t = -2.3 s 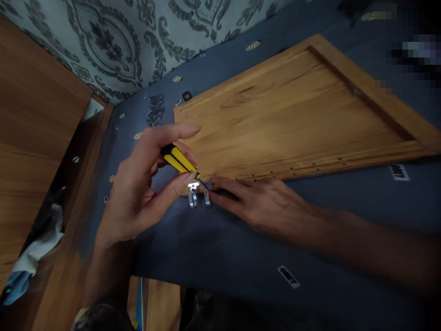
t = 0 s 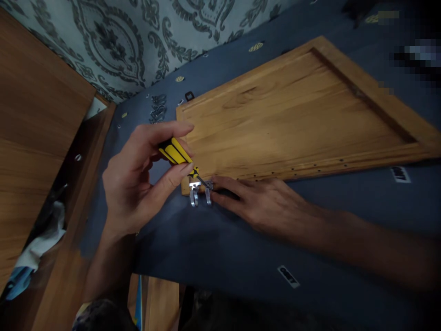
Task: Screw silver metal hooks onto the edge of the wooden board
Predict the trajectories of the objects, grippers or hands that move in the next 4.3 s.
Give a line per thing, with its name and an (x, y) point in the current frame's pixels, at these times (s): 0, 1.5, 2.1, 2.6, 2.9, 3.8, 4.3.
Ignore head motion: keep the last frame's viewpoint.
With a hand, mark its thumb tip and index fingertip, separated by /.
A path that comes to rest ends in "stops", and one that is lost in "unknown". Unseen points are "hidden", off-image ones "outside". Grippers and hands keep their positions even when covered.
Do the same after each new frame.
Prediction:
left hand: (193, 163)/(197, 124) (212, 176)/(217, 132) (200, 171)/(212, 130) (203, 171)/(196, 123) (200, 165)/(200, 126) (207, 168)/(201, 126) (207, 168)/(204, 126)

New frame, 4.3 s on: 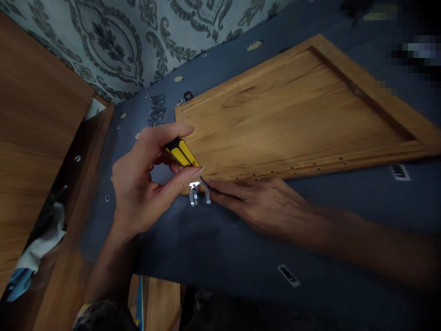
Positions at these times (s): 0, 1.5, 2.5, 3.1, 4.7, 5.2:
yellow and black screwdriver: (187, 159) (183, 159) (184, 159) (176, 155) (185, 168) (185, 168)
left hand: (206, 168)/(202, 126) (197, 162)/(196, 131) (185, 160)/(195, 126) (187, 151)/(185, 140) (202, 170)/(219, 146) (194, 169)/(177, 152)
right hand: (230, 194)/(204, 192) (227, 193)/(206, 192) (228, 193)/(206, 193) (229, 194)/(207, 193) (225, 194)/(206, 192) (222, 201)/(204, 192)

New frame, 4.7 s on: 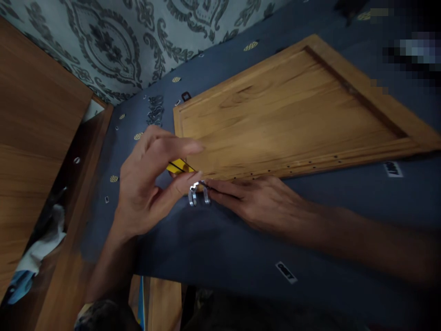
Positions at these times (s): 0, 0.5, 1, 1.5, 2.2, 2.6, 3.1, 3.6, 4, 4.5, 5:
yellow and black screwdriver: (183, 168) (183, 168) (185, 165) (187, 162) (175, 150) (180, 152) (185, 159) (187, 164) (187, 159) (163, 146) (179, 154)
left hand: (199, 170)/(214, 147) (192, 170)/(175, 152) unknown
right hand: (224, 194)/(205, 192) (221, 200)/(203, 191) (223, 203)/(201, 190) (229, 198)/(201, 190) (232, 193)/(207, 194) (232, 194)/(207, 194) (231, 194)/(206, 194) (230, 191)/(207, 193) (229, 193)/(205, 194) stops

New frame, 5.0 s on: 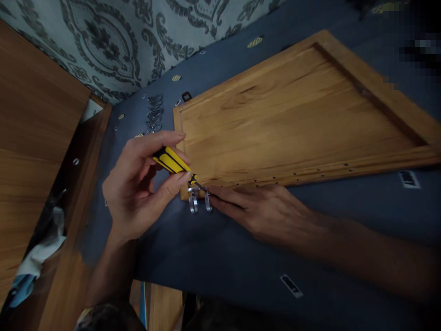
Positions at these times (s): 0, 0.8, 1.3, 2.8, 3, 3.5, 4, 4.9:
yellow and black screwdriver: (178, 166) (185, 174) (187, 174) (171, 167) (176, 168) (181, 170) (184, 173) (155, 167)
left hand: (192, 170)/(186, 133) (206, 185)/(193, 141) (208, 185)/(198, 142) (184, 172)/(167, 129) (189, 173)/(182, 133) (194, 178)/(193, 136) (206, 184)/(200, 139) (180, 171)/(164, 128)

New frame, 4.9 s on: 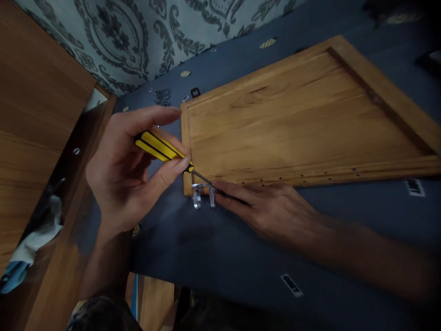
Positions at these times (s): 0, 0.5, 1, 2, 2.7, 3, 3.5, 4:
yellow and black screwdriver: (171, 155) (188, 164) (195, 165) (198, 166) (188, 161) (192, 163) (196, 164) (188, 160)
left hand: (193, 163)/(188, 113) (205, 169)/(215, 128) (208, 175)/(222, 131) (211, 178)/(225, 134) (192, 165)/(205, 117) (200, 171)/(217, 125) (202, 174)/(224, 132) (198, 169)/(212, 129)

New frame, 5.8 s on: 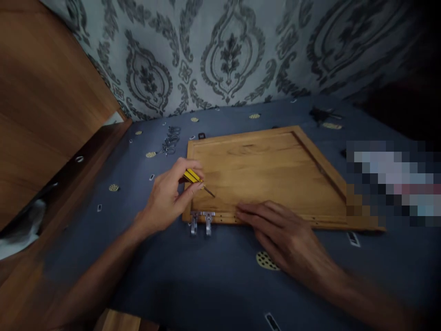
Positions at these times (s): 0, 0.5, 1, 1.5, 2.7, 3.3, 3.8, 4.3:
yellow and black screwdriver: (198, 180) (201, 174) (218, 167) stops
silver metal hook: (169, 150) (169, 150) (169, 150) (169, 150) (169, 150) (166, 160) (168, 174) (171, 163)
left hand: (202, 182)/(202, 169) (198, 164)/(190, 166) (185, 148)/(182, 144) (163, 148)/(160, 142) (167, 147)/(165, 141) (163, 157)/(161, 154) (160, 172)/(162, 174) (168, 161)/(166, 163)

